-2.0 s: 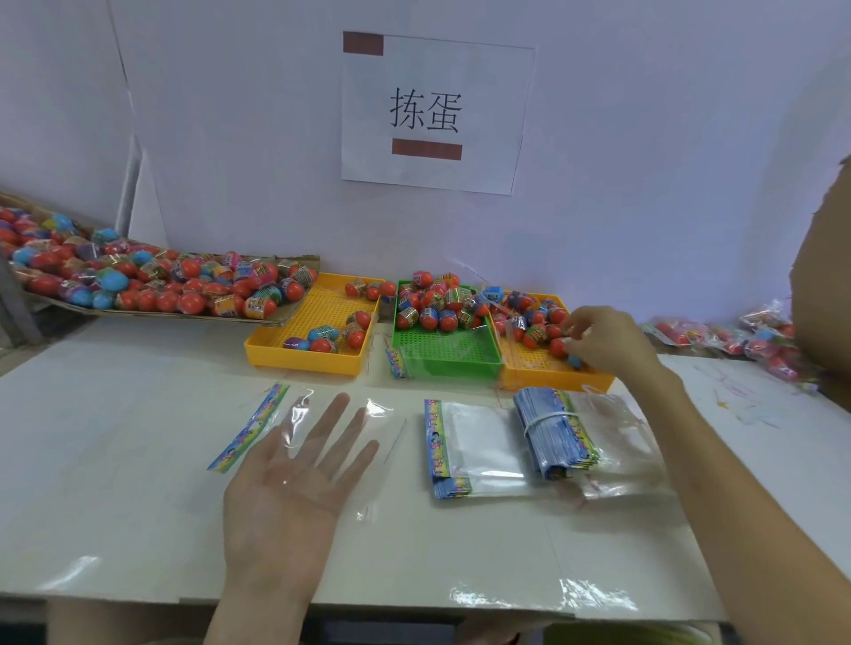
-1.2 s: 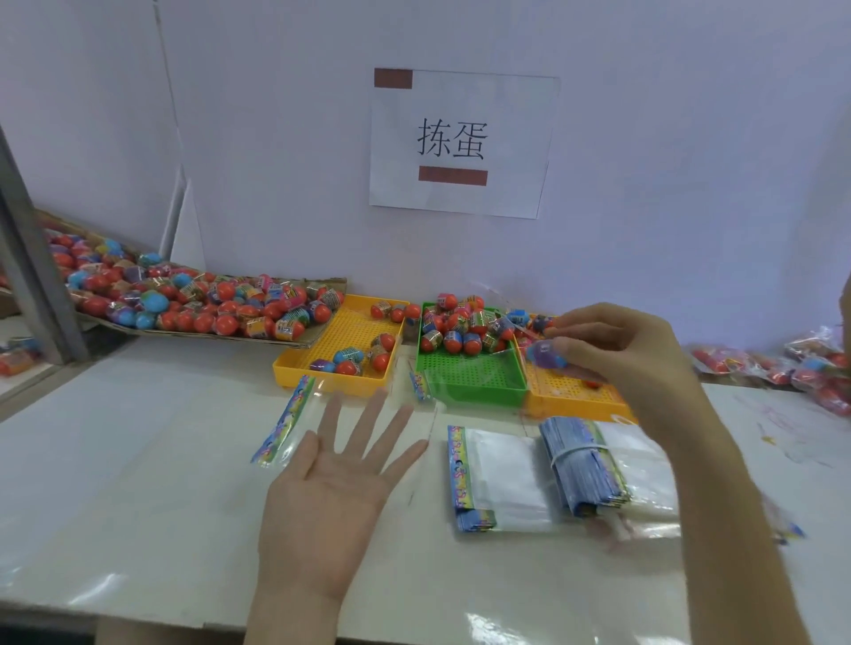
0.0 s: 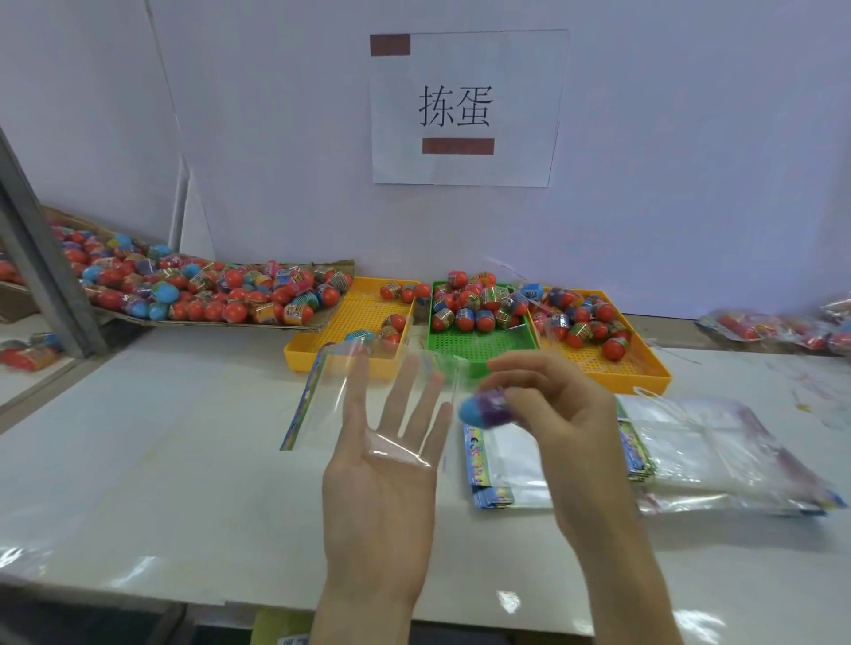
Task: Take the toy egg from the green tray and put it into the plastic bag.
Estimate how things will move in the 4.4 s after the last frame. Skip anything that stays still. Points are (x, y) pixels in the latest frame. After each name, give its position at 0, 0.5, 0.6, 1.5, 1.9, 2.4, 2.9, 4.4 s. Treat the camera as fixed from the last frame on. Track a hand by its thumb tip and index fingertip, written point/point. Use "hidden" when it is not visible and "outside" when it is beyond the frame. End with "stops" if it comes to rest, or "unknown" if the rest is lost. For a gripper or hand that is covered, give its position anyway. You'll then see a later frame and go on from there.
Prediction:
clear plastic bag with colorful header: (372, 403) (356, 394) (354, 395) (389, 397) (382, 407) (389, 404) (377, 404) (386, 402)
blue toy egg with purple wrapper: (487, 408) (495, 478) (488, 480) (495, 467) (488, 474) (493, 407) (437, 399) (453, 467)
left hand: (365, 386)/(375, 334) (326, 387)/(349, 328) (325, 389)/(349, 331) (407, 414)/(407, 361) (429, 424)/(401, 360) (414, 408)/(393, 353) (415, 400)/(401, 347) (358, 399)/(397, 349)
right hand: (504, 393)/(487, 376) (450, 410)/(406, 404) (443, 412)/(404, 404) (455, 423)/(435, 397) (448, 421)/(420, 405) (489, 401)/(492, 375) (425, 396)/(454, 388) (465, 452)/(404, 426)

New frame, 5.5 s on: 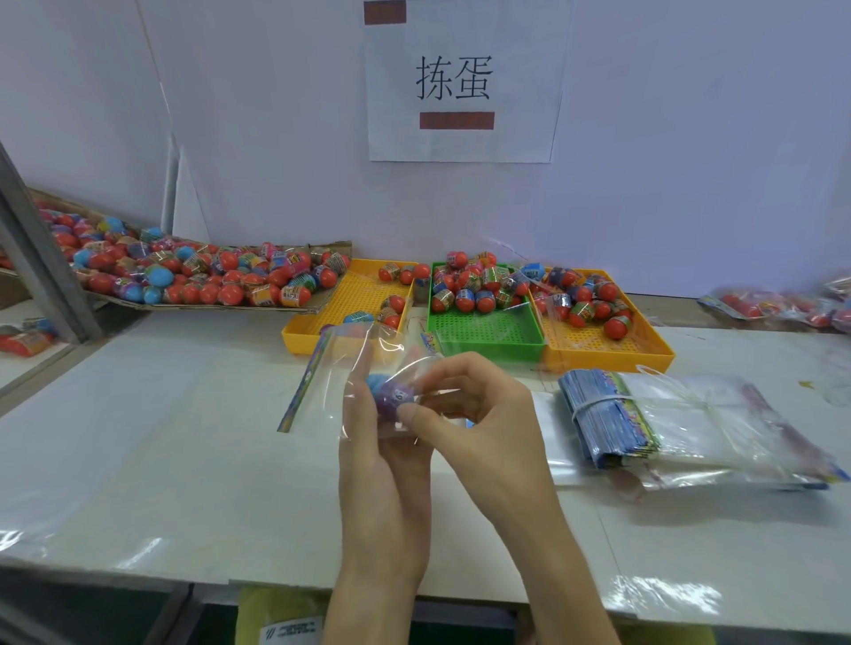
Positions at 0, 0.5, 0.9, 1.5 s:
clear plastic bag with colorful header: (364, 383) (354, 384) (337, 397) (347, 390)
blue toy egg with purple wrapper: (390, 396) (339, 401) (326, 412) (335, 406)
left hand: (365, 379)/(408, 349) (357, 375)/(392, 339) (338, 381)/(368, 357) (349, 378)/(377, 350)
right hand: (397, 411)/(412, 387) (419, 418)/(395, 417) (565, 301)/(544, 302) (603, 313)/(601, 309)

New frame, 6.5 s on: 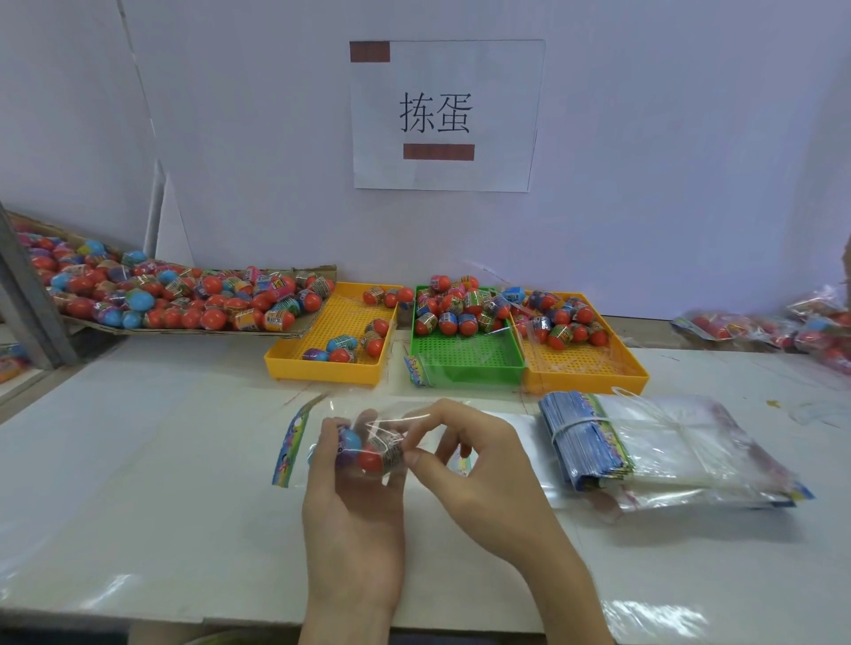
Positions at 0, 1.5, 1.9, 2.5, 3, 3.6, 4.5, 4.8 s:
clear plastic bag with colorful header: hidden (375, 411) (355, 425) (359, 422) (350, 413) (349, 433) stops
blue toy egg with purple wrapper: hidden (346, 430) (333, 444) (330, 443) (318, 431) (304, 449) stops
red toy egg with brown wrapper: hidden (391, 420) (376, 448) (378, 452) (362, 439) (356, 448) stops

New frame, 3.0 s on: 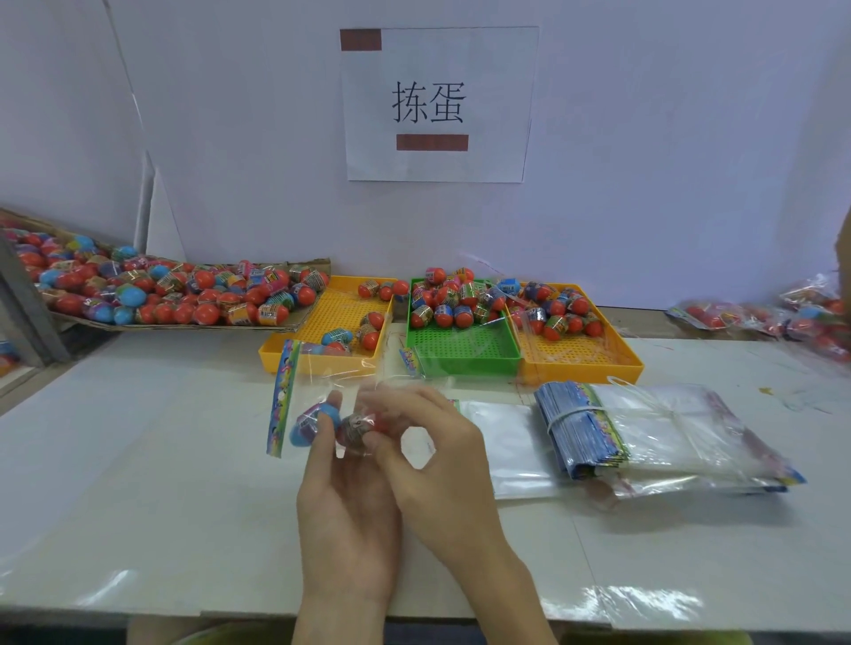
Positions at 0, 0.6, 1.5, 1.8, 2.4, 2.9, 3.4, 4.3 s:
clear plastic bag with colorful header: (346, 406) (345, 425) (344, 425) (347, 423) (347, 424) (341, 427) (338, 425) (353, 421)
blue toy egg with purple wrapper: (314, 424) (300, 442) (304, 443) (304, 442) (304, 442) (299, 446) (304, 443) (319, 437)
red toy egg with brown wrapper: (358, 431) (352, 440) (349, 441) (352, 441) (352, 441) (347, 443) (356, 440) (373, 445)
red toy egg with dark blue wrapper: hidden hidden hidden hidden hidden (507, 320) (421, 408) (389, 413)
red toy egg with blue wrapper: hidden hidden hidden hidden hidden (540, 346) (429, 440) (450, 429)
left hand: (333, 415)/(356, 382) (322, 418)/(346, 404) (315, 417)/(347, 407) (318, 417)/(349, 403) (320, 415)/(350, 401) (312, 419)/(345, 405) (327, 416)/(351, 401) (358, 418)/(364, 398)
right hand: (372, 436)/(359, 398) (433, 407)/(425, 405) (525, 335)/(518, 327) (530, 308)/(537, 315) (572, 284)/(556, 286) (523, 314)/(493, 301) (425, 411)/(405, 390) (406, 415)/(410, 411)

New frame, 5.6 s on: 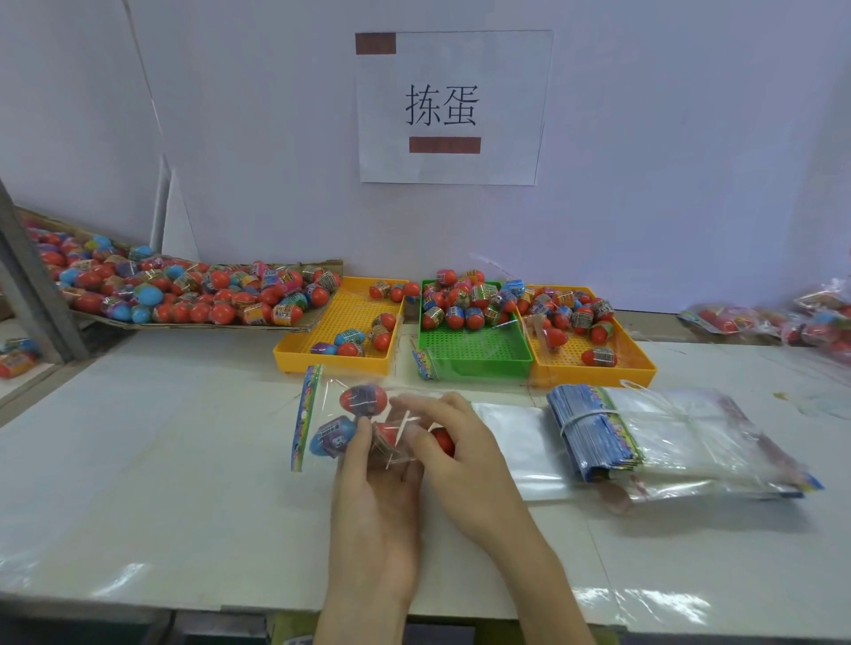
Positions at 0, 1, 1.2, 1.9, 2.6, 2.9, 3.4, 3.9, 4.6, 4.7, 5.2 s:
clear plastic bag with colorful header: (368, 422) (356, 429) (366, 424) (376, 422) (374, 407) (366, 407) (444, 412) (500, 435) (501, 429) (500, 429) (489, 457)
blue toy egg with purple wrapper: (334, 436) (323, 446) (335, 440) (345, 437) (346, 438) (344, 447) (452, 445) (526, 467) (532, 461) (531, 461) (526, 484)
red toy egg with brown wrapper: (390, 436) (374, 437) (385, 441) (397, 437) (391, 420) (392, 417) (473, 399) (517, 415) (516, 417) (515, 419) (497, 448)
red toy egg with dark blue wrapper: (363, 400) (348, 409) (364, 407) (347, 398) (327, 402) (319, 410) (414, 424) (484, 475) (490, 475) (491, 477) (488, 509)
red toy egg with blue wrapper: (440, 442) (417, 407) (409, 404) (377, 403) (365, 394) (359, 395) (433, 388) (476, 425) (476, 430) (476, 433) (463, 470)
left hand: (370, 422)/(393, 396) (356, 421)/(372, 394) (370, 422)/(388, 397) (380, 422)/(402, 400) (380, 421)/(390, 396) (377, 421)/(395, 396) (395, 405)/(412, 381) (494, 426)/(477, 400) (385, 417)/(408, 397) (387, 425)/(337, 394) (372, 418)/(311, 412)
right hand: (410, 429)/(381, 404) (413, 415)/(423, 391) (408, 421)/(422, 403) (416, 428)/(393, 419) (431, 404)/(466, 340) (373, 445)/(410, 413) (495, 386)/(496, 380) (518, 392)/(527, 384) (521, 391)/(520, 385) (519, 393)/(519, 388) (496, 419)/(493, 415)

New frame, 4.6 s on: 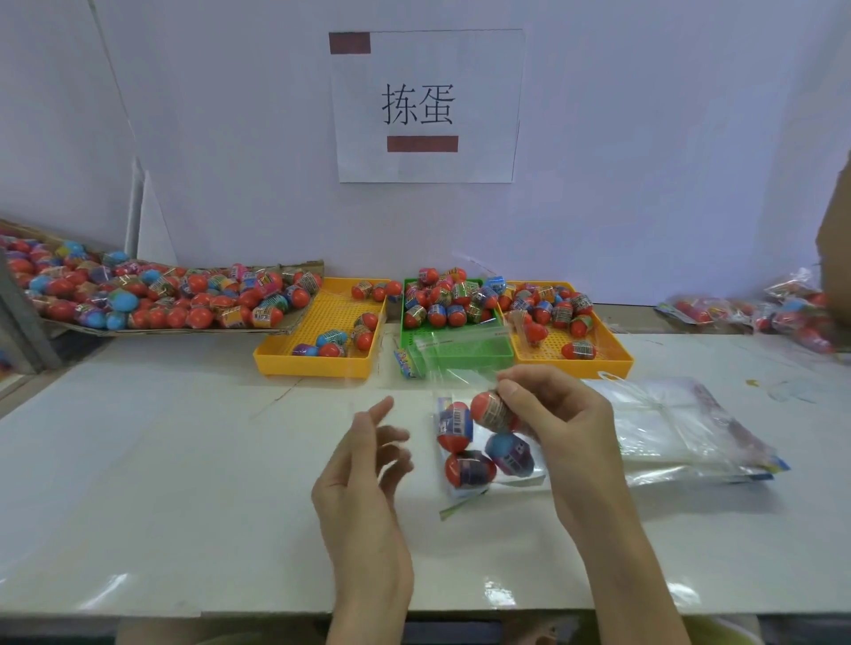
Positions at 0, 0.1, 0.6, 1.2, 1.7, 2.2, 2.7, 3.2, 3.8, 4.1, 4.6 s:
clear plastic bag with colorful header: (479, 423) (478, 423) (467, 451) (468, 454) (458, 475) (444, 466) (460, 501) (473, 509) (494, 528) (497, 532) (478, 535)
blue toy egg with purple wrapper: (509, 453) (509, 454) (504, 477) (506, 477) (489, 503) (473, 494) hidden hidden (506, 529) (508, 530) hidden
red toy egg with brown wrapper: (493, 411) (493, 413) (475, 442) (479, 440) (465, 461) (454, 451) hidden hidden hidden hidden hidden
red toy egg with dark blue wrapper: (469, 469) (470, 471) (466, 503) (471, 505) (449, 524) (434, 516) (463, 533) (470, 540) (478, 554) (478, 554) (465, 550)
red toy egg with blue wrapper: (455, 426) (454, 428) (441, 465) (443, 469) (426, 480) (414, 469) (442, 486) (450, 491) (470, 505) (472, 505) (458, 513)
left hand: (363, 415)/(387, 395) (366, 424)/(317, 395) (352, 418)/(291, 413) (398, 417)/(405, 410) (402, 420)/(401, 413) (358, 421)/(384, 411) (403, 425)/(413, 410) (413, 426)/(431, 412) (441, 432)/(465, 421) (446, 432)/(473, 428) (437, 426)/(455, 432)
right hand: (498, 385)/(497, 380) (496, 388)/(495, 382) (473, 414)/(470, 410) (471, 414)/(468, 411) (457, 429)/(465, 429) (462, 408)/(465, 418) (423, 419)/(417, 416) (427, 415)/(419, 407) (446, 423)/(439, 421) (451, 417)/(445, 421) (441, 412)/(439, 415)

